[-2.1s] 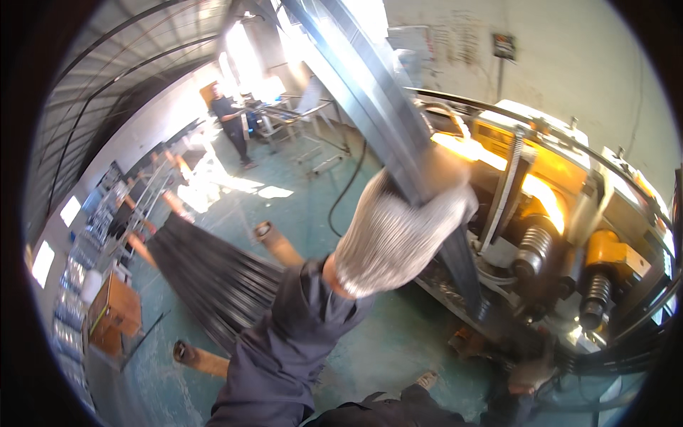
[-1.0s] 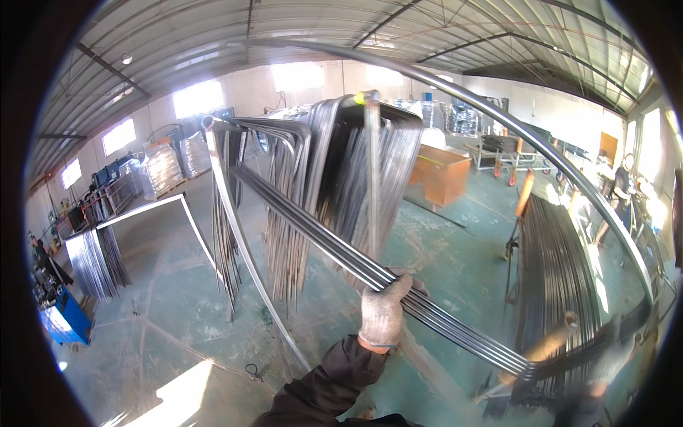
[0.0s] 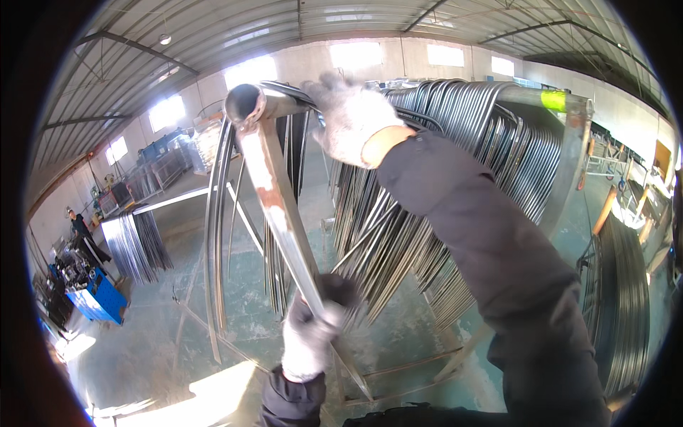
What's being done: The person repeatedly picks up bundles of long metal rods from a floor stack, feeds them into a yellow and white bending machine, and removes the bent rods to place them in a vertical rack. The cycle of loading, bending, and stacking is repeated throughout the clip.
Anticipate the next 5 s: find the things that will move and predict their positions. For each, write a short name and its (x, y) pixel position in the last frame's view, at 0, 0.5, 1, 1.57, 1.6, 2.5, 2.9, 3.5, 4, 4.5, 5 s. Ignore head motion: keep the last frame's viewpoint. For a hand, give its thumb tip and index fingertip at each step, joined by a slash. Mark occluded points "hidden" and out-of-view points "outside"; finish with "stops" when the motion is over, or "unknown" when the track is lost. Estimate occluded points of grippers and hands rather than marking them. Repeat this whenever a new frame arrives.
bundle of dark metal rods: (326, 109) (339, 98) (330, 98) (350, 108) (350, 108) hidden hidden hidden hidden hidden hidden
left hand: (336, 300)/(322, 275) (344, 336)/(334, 320) (347, 305)/(335, 303) (321, 335)/(321, 340) (315, 334)/(315, 339) outside (628, 389)/(628, 388) unknown
right hand: (319, 114)/(312, 81) (336, 101)/(336, 99) (333, 101)/(333, 97) (328, 232)/(332, 221) (330, 253)/(333, 243) unknown

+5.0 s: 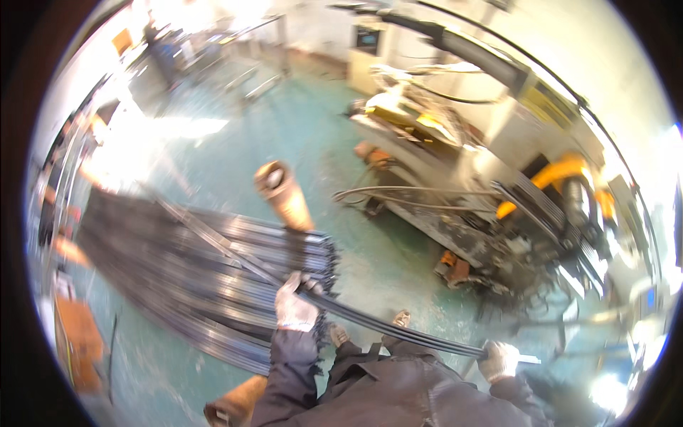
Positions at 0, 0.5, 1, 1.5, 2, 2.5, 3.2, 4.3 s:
bundle of dark metal rods: (293, 286) (487, 286) (553, 252) (562, 226) (561, 237) (559, 235) (555, 237) (573, 236)
left hand: (296, 272)/(298, 276) (440, 199)/(441, 196) (471, 109)/(467, 108) (447, 110)/(448, 119) (454, 131)/(461, 138) (461, 136)/(464, 144) (483, 145)/(485, 156) (469, 146)/(470, 146)
right hand: (486, 356)/(489, 354) (563, 346)/(566, 343) (577, 300)/(574, 297) (583, 255)/(580, 251) (574, 249)/(568, 242) (573, 246)/(566, 245) (563, 245)/(553, 245) (558, 282)/(553, 280)

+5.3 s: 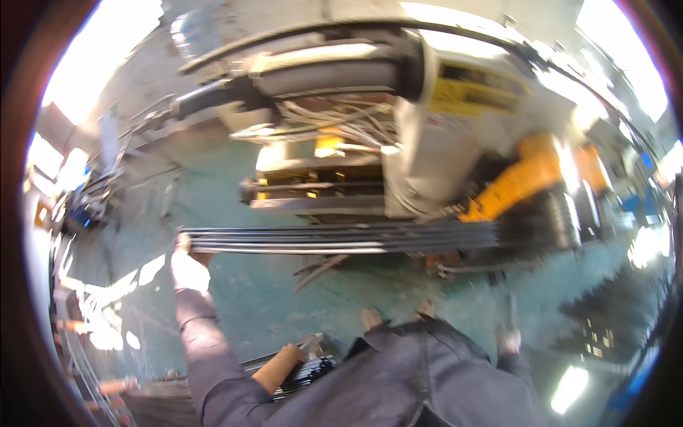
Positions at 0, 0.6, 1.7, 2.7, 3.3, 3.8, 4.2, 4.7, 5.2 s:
bundle of dark metal rods: (523, 235) (557, 231) (557, 231) (572, 233) (567, 240) (560, 231) (561, 229) stops
left hand: (185, 234)/(191, 228) (247, 269)/(262, 260) (376, 274)/(383, 266) (418, 59)/(394, 54) (637, 105)/(634, 89) (623, 107)/(621, 89) (622, 104)/(614, 87) (628, 111)/(618, 91) (635, 107)/(623, 93)
right hand: (500, 325)/(499, 331) (496, 306)/(496, 307) (523, 308)/(520, 308) (576, 216)/(566, 210) (563, 215)/(567, 201) (548, 208)/(552, 193) (551, 198)/(552, 183) (551, 191)/(551, 176) (549, 188)/(548, 173)

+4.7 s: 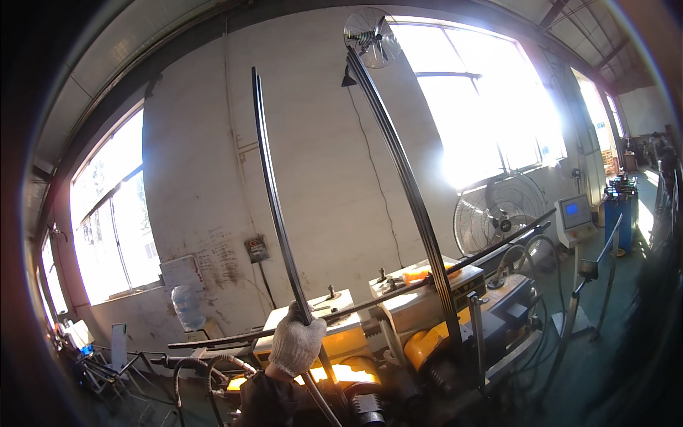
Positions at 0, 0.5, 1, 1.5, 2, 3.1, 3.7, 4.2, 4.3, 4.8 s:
bundle of dark metal rods: (412, 409) (410, 407) (408, 416) (414, 420) (414, 425) hidden hidden hidden hidden hidden
left hand: (320, 320)/(313, 314) (309, 318)/(301, 318) (307, 328)/(305, 325) (304, 330)/(300, 328) (301, 340)/(311, 330) unknown
right hand: (404, 386)/(405, 374) (404, 384)/(404, 373) (420, 401)/(418, 390) (424, 403)/(424, 399) (426, 413)/(427, 401) unknown

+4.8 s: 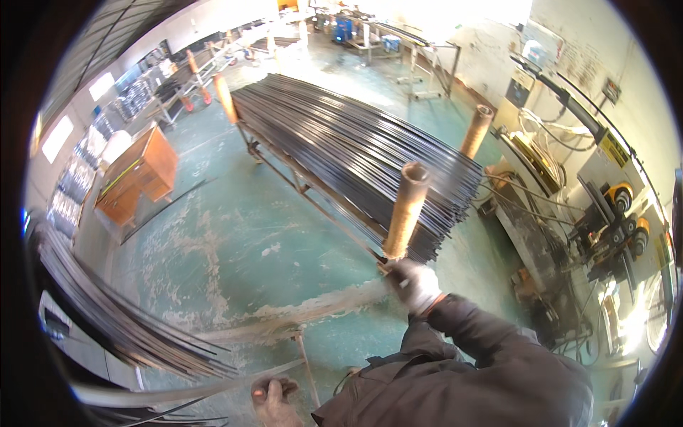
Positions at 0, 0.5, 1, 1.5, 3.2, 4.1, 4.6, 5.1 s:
bundle of dark metal rods: hidden hidden (370, 160) (390, 159) (593, 214) (608, 236) (607, 234) (605, 240)
left hand: (288, 390)/(283, 380) (426, 187)/(426, 181) (452, 167)/(453, 161) (446, 198)/(447, 202) (546, 116)/(546, 122) (557, 145)/(559, 151) (571, 160)/(572, 167) (568, 166)/(569, 165)
right hand: (390, 277)/(388, 269) (418, 234)/(428, 217) (428, 217)/(434, 217) (448, 202)/(456, 205) (620, 269)/(618, 268) (605, 260)/(609, 261) (613, 252)/(606, 252) (610, 259)/(607, 259)

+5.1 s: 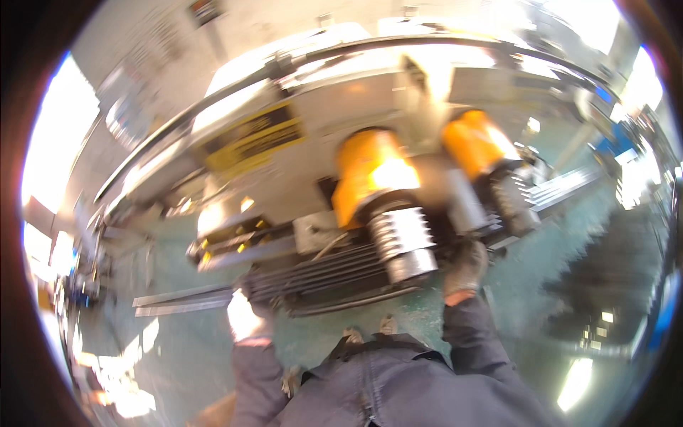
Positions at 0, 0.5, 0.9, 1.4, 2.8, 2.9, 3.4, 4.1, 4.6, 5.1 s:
bundle of dark metal rods: (427, 248) (352, 271) (212, 306) (239, 293) (422, 232) (422, 232) (422, 232) (433, 232) (431, 245) (436, 245)
left hand: (258, 291)/(255, 277) (191, 294)/(202, 285) (142, 307)/(143, 300) (148, 312)/(154, 302) (307, 348)/(316, 339) (298, 341)/(305, 333) (255, 311)/(269, 301) (124, 175)/(149, 158) (377, 47)/(339, 41) (402, 52)/(357, 29)
right hand: (462, 241)/(457, 244) (468, 278)/(465, 281) (436, 325)/(435, 327) (417, 327)/(420, 328) outside/(421, 423) outside (455, 356)/(456, 334) (472, 204)/(468, 197) stops

